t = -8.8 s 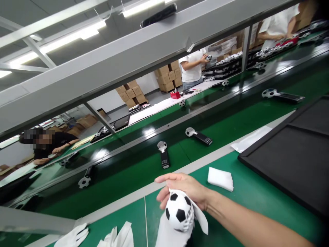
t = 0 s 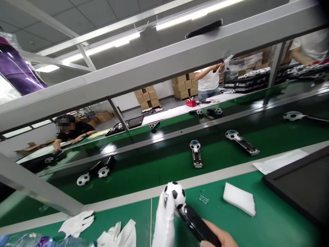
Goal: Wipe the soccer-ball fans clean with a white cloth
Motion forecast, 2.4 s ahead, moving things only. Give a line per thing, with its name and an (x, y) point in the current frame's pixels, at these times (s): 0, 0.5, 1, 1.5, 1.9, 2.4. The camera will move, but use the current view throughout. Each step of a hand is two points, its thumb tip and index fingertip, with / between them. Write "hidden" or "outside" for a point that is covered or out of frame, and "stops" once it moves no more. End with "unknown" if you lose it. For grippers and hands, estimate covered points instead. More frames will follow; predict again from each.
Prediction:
soccer-ball fan with black handle: hidden (187, 211) (200, 232) (206, 232) outside outside

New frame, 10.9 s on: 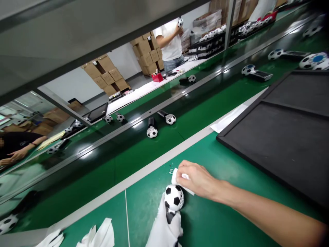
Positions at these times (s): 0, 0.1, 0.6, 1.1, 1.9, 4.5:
soccer-ball fan with black handle: (173, 203) (173, 202) (173, 202) (172, 202) (173, 202) (149, 120)
white foam sponge: (181, 180) (181, 185) (178, 187) (176, 181) (176, 183) hidden
soccer-ball fan with black handle: (168, 117) (168, 117) (168, 117) (168, 117) (168, 117) (199, 93)
left hand: (180, 214)/(180, 209) (180, 214)/(180, 208) (179, 210)/(178, 204) (180, 209)/(179, 203) (180, 208)/(179, 203) (157, 125)/(153, 118)
right hand: (180, 181)/(180, 186) (180, 182)/(179, 189) (179, 185)/(177, 190) (177, 181)/(175, 184) (178, 186)/(176, 190) (201, 96)/(204, 91)

